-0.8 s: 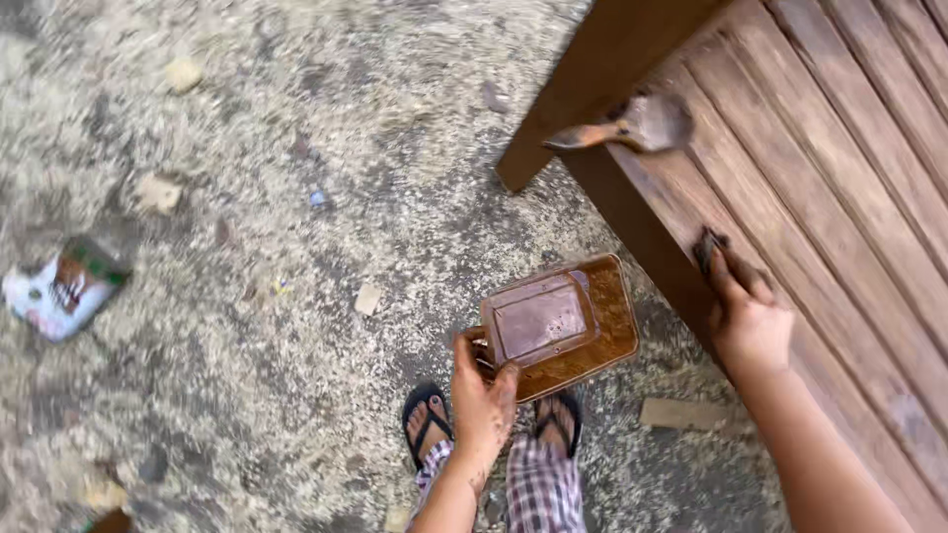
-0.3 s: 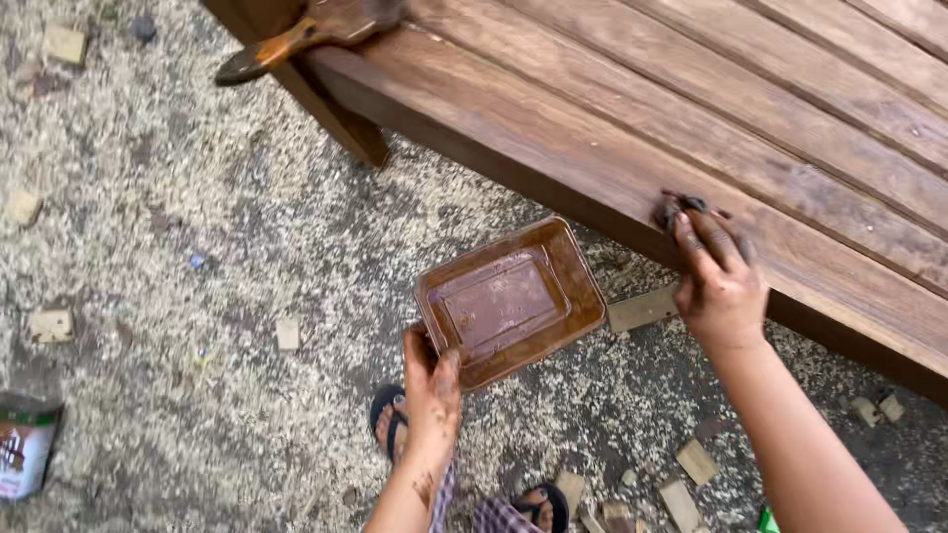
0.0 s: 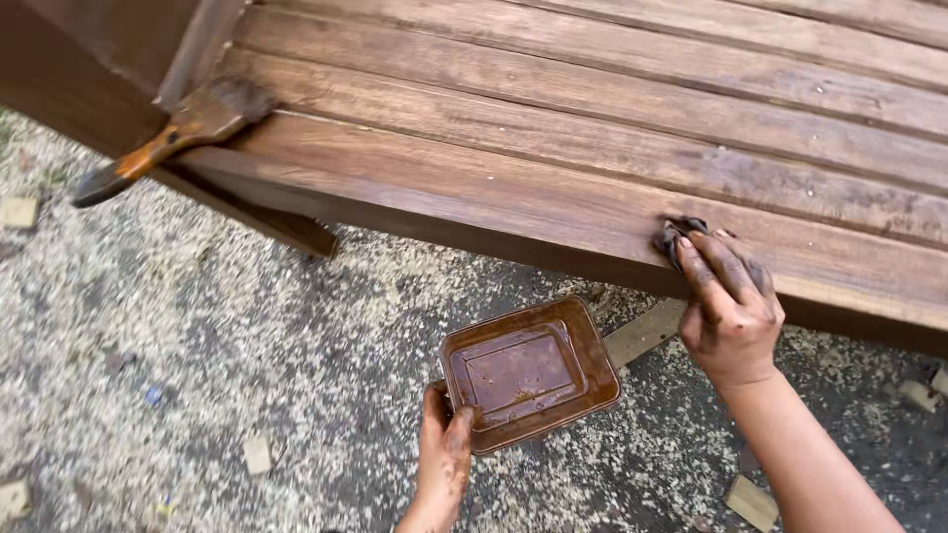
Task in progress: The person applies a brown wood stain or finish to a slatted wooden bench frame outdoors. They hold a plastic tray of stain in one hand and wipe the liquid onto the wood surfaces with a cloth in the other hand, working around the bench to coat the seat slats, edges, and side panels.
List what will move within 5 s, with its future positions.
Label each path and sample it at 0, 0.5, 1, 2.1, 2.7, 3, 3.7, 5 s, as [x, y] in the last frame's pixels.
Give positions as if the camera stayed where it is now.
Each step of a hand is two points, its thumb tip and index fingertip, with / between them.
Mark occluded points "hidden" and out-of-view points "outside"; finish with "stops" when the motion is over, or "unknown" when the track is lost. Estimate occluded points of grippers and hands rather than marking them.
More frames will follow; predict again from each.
stained plastic tray: [529, 373] [603, 306] [619, 321] [611, 312] [589, 284] [568, 242] [510, 168] [640, 329]
dark stain-soaked cloth: [683, 240] [782, 198] [803, 201] [806, 214] [722, 199] [798, 206] hidden [675, 299]
left hand: [465, 406]/[453, 382] [534, 286]/[533, 274] [557, 272]/[568, 277] [547, 267]/[553, 270] [530, 241]/[520, 222] [485, 218]/[495, 181] [414, 161]/[395, 110] [580, 274]/[598, 220]
right hand: [710, 284]/[683, 243] [813, 245]/[784, 206] [788, 261]/[795, 212] [791, 240]/[797, 233] [719, 223]/[737, 201] [791, 226]/[813, 204] [647, 204]/[641, 155] [665, 324]/[677, 275]

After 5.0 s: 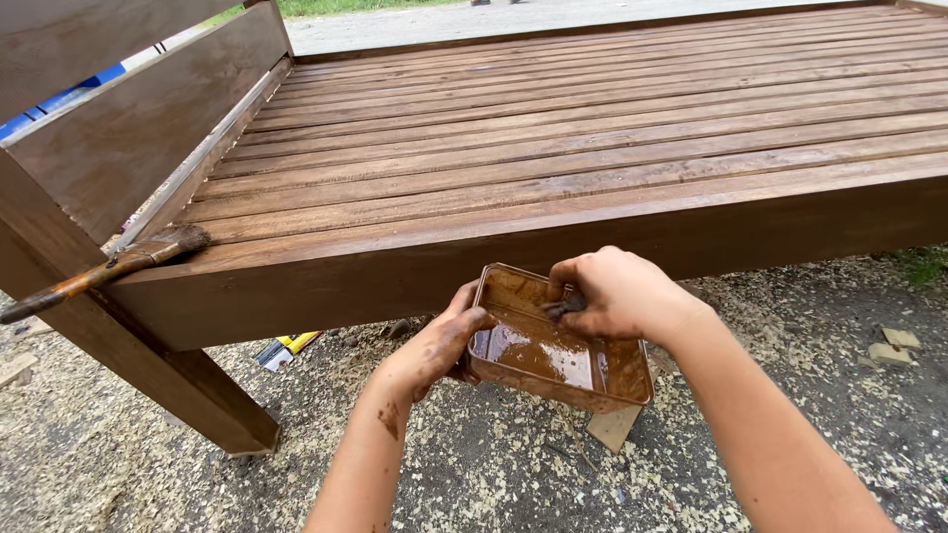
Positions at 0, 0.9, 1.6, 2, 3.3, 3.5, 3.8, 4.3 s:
stained plastic tray: [557, 346] [553, 337] [540, 364] [536, 363] [483, 336] [483, 337] [519, 353] [599, 400]
dark stain-soaked cloth: [564, 306] [583, 323] [584, 256] [699, 250] [640, 237] [648, 236] [680, 248] [789, 262]
left hand: [482, 309]/[485, 281] [491, 302]/[488, 276] [476, 316]/[477, 312] [467, 314]/[468, 307] [397, 285]/[410, 305] [398, 289]/[414, 294] [455, 313]/[459, 306] [528, 355]/[516, 346]
right hand: [568, 326]/[557, 290] [602, 339]/[598, 321] [579, 252]/[582, 243] [682, 232]/[686, 231] [642, 233]/[645, 219] [653, 230]/[661, 217] [691, 240]/[695, 226] [793, 256]/[807, 250]

